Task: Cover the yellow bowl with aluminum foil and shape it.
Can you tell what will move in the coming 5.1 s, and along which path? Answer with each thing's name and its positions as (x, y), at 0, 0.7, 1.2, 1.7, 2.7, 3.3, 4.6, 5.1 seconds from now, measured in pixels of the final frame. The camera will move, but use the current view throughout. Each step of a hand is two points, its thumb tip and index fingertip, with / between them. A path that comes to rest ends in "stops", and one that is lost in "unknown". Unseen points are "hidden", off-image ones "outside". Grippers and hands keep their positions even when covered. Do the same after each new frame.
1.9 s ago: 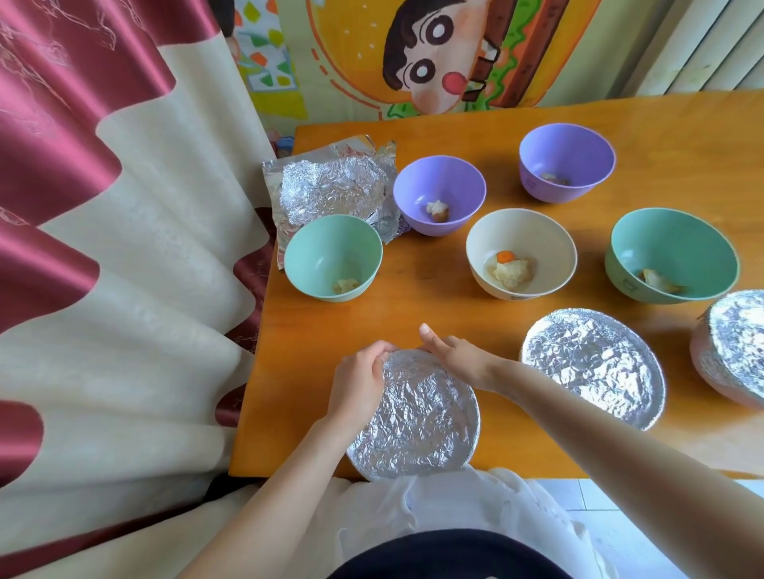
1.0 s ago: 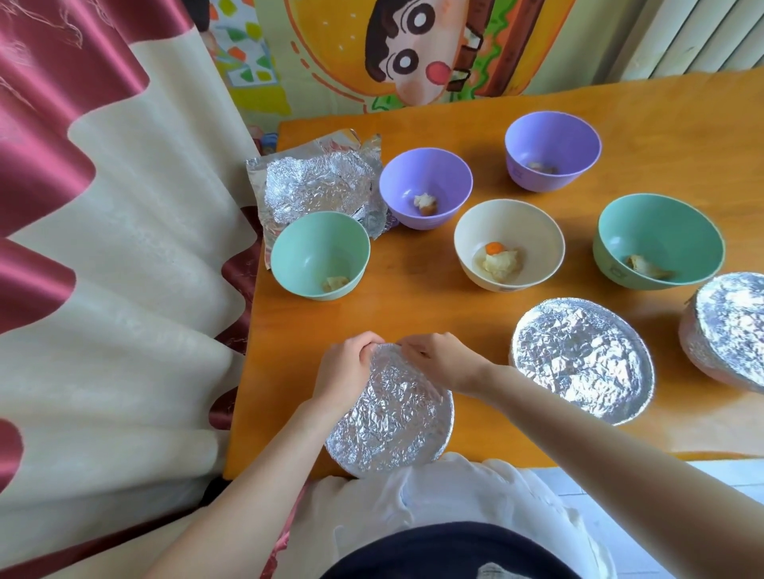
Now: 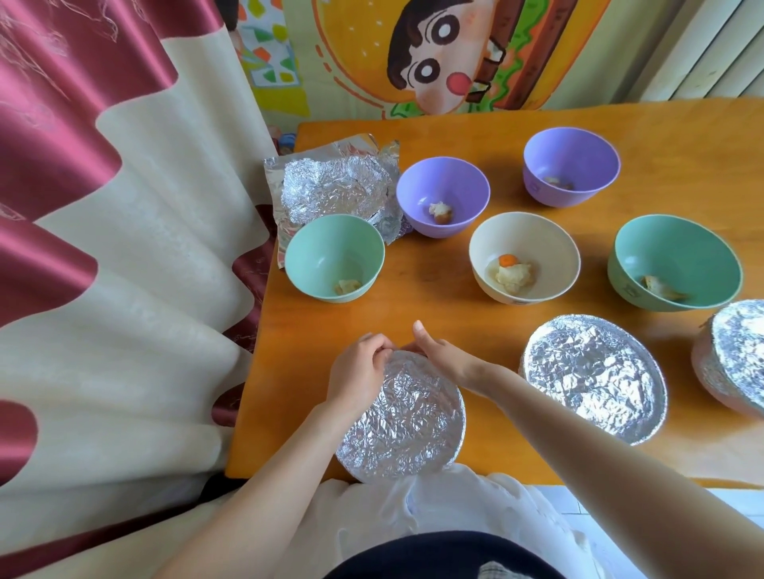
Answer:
foil-covered bowl: (401, 415) (387, 397) (411, 407) (425, 411) (432, 416) (426, 413) (427, 415) (440, 418)
left hand: (385, 346)/(392, 353) (341, 344)/(352, 325) (376, 350)/(384, 340) (412, 354)/(406, 344) (421, 368)/(416, 349) (407, 360)/(402, 342) (385, 353)/(397, 344) (405, 352)/(416, 352)
right hand: (407, 318)/(389, 360) (406, 332)/(396, 332) (415, 334)/(413, 351) (420, 321)/(415, 346) (408, 308)/(419, 337) (416, 319)/(415, 361) (436, 349)/(423, 350) (418, 349)/(432, 362)

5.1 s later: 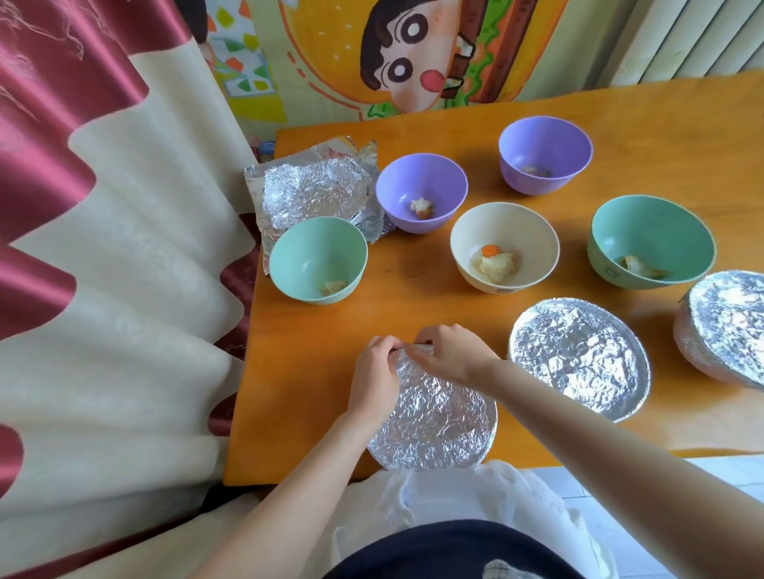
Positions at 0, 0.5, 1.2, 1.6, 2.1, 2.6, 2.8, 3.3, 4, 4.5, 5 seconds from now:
foil-covered bowl: (432, 409) (440, 408) (444, 412) (440, 413) (429, 407) (404, 407) (408, 412) (414, 408) (414, 403) (405, 405) (419, 410)
left hand: (393, 348)/(404, 347) (408, 343)/(418, 342) (410, 348)/(421, 348) (404, 349)/(413, 352) (387, 347)/(395, 347) (374, 341)/(386, 340) (376, 349)/(388, 349) (381, 343)/(394, 342) (384, 333)/(399, 339) (358, 348)/(373, 338) (377, 346)/(393, 343)
right hand: (405, 343)/(421, 355) (415, 309)/(438, 355) (412, 315)/(427, 360) (412, 308)/(416, 352) (414, 304)/(410, 341) (424, 336)/(408, 340) (422, 341)/(414, 354) (404, 328)/(426, 345) (405, 315)/(401, 339) (406, 326)/(397, 337) (404, 327)/(407, 347)

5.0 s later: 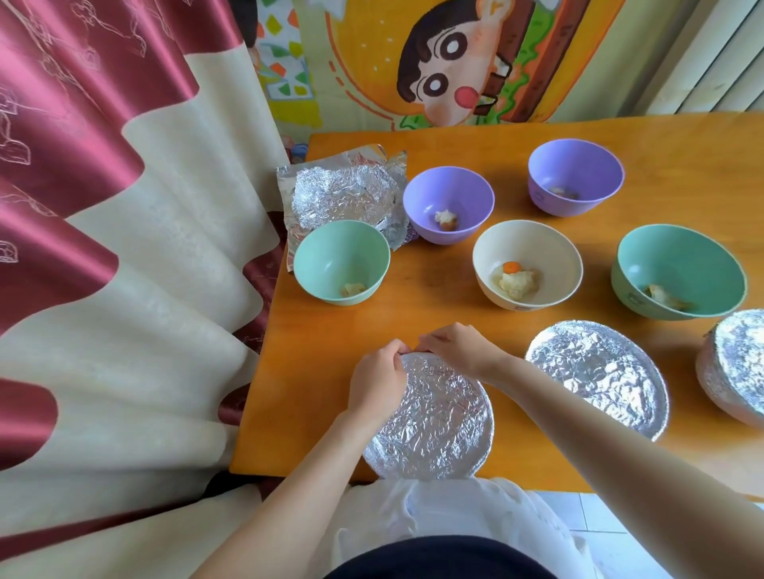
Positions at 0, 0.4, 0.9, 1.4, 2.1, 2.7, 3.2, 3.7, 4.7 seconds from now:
foil-covered bowl: (429, 418) (432, 419) (428, 415) (414, 414) (418, 405) (430, 421) (426, 415) (406, 411) (407, 420)
left hand: (392, 350)/(407, 350) (406, 354)/(413, 362) (402, 353)/(410, 360) (378, 351)/(391, 356) (372, 354)/(376, 335) (399, 357)/(409, 350) (388, 353)/(399, 349) (353, 361)/(361, 347) (376, 354)/(386, 356)
right hand: (421, 335)/(421, 355) (418, 321)/(418, 355) (416, 320)/(414, 357) (416, 331)/(433, 370) (424, 329)/(424, 348) (422, 334)/(436, 363) (423, 316)/(424, 355) (425, 323)/(425, 363) (411, 343)/(432, 360)

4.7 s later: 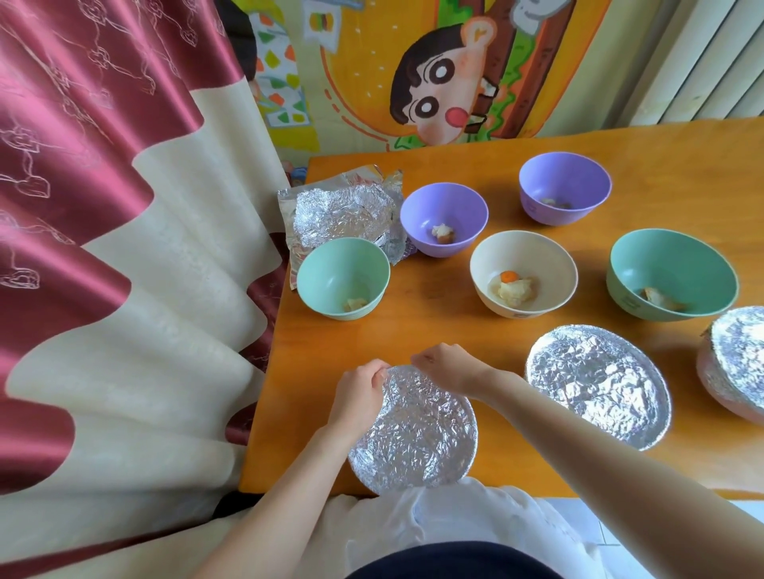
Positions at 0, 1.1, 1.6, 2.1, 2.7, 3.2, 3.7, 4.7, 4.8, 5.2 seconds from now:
foil-covered bowl: (413, 430) (411, 429) (401, 412) (414, 425) (413, 423) (404, 416) (412, 403) (432, 359) stops
left hand: (380, 366)/(390, 367) (375, 366)/(384, 364) (340, 367)/(351, 359) (371, 369)/(386, 359) (368, 370)/(384, 357) (355, 376)/(359, 362) (355, 372)/(356, 362) (364, 357)/(367, 347) (340, 356)/(339, 342) (303, 331)/(299, 314)
right hand: (414, 354)/(435, 369) (404, 337)/(422, 386) (418, 349)/(415, 356) (426, 342)/(421, 366) (410, 330)/(404, 359) (437, 342)/(427, 362) (452, 343)/(441, 350) (464, 317)/(462, 304) (452, 303)/(449, 285) (409, 248)/(390, 242)

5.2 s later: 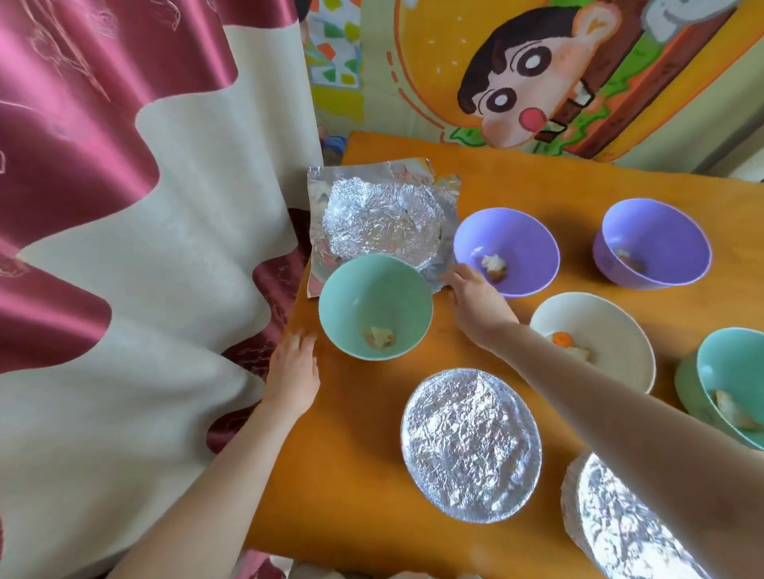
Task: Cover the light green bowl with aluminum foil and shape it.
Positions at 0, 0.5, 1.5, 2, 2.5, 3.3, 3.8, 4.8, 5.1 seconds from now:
light green bowl: (375, 307) (375, 307) (371, 337) (347, 375) (325, 440) hidden hidden hidden hidden
crinkled aluminum foil sheet: (382, 222) (383, 217) (375, 240) (369, 229) (335, 357) (343, 387) (347, 443) (311, 452) (324, 442)
left hand: (314, 354)/(312, 330) (316, 380)/(313, 350) (320, 343)/(313, 332) (291, 369)/(284, 357) (247, 390)/(280, 401) (266, 405)/(274, 441) (300, 392)/(251, 342) (237, 403)/(240, 412) (246, 396)/(251, 402)
right hand: (460, 290)/(436, 273) (433, 261)/(419, 251) (420, 253)/(420, 230) (402, 250)/(394, 233) (345, 441)/(329, 433) (405, 351)/(412, 368) (389, 366)/(402, 387) (401, 385)/(390, 401) (355, 350)/(361, 374)

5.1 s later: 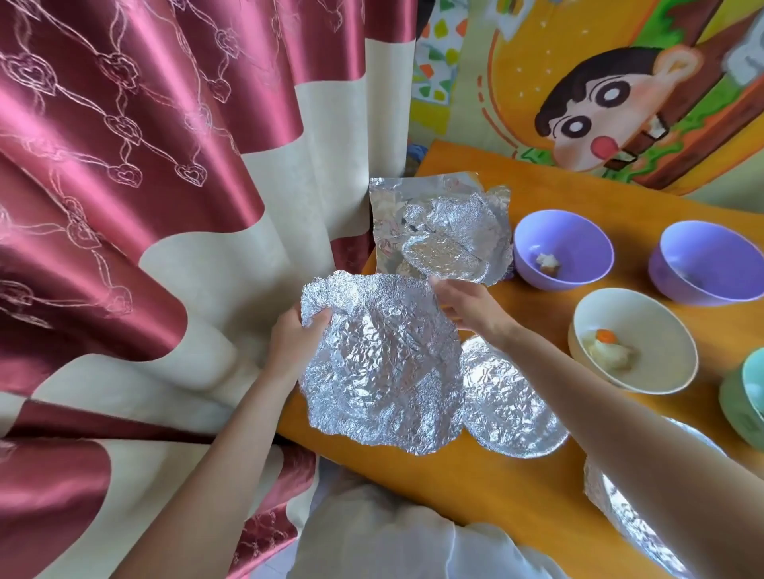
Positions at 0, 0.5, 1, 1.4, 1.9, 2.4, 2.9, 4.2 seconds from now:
crinkled aluminum foil sheet: (382, 361) (391, 364) (380, 366) (375, 365) (376, 367) (378, 377) (383, 373) (414, 387)
left hand: (332, 303)/(331, 314) (351, 295)/(344, 301) (341, 300)/(340, 303) (325, 296)/(333, 305) (319, 306)/(315, 330) (325, 327)/(325, 346) (350, 325)/(348, 304) (369, 359)/(354, 338)
right hand: (427, 277)/(426, 304) (433, 297)/(452, 311) (414, 302)/(423, 315) (411, 302)/(418, 317) (415, 305)/(420, 316) (421, 311)/(430, 322) (442, 361)/(450, 332) (474, 340)/(476, 307)

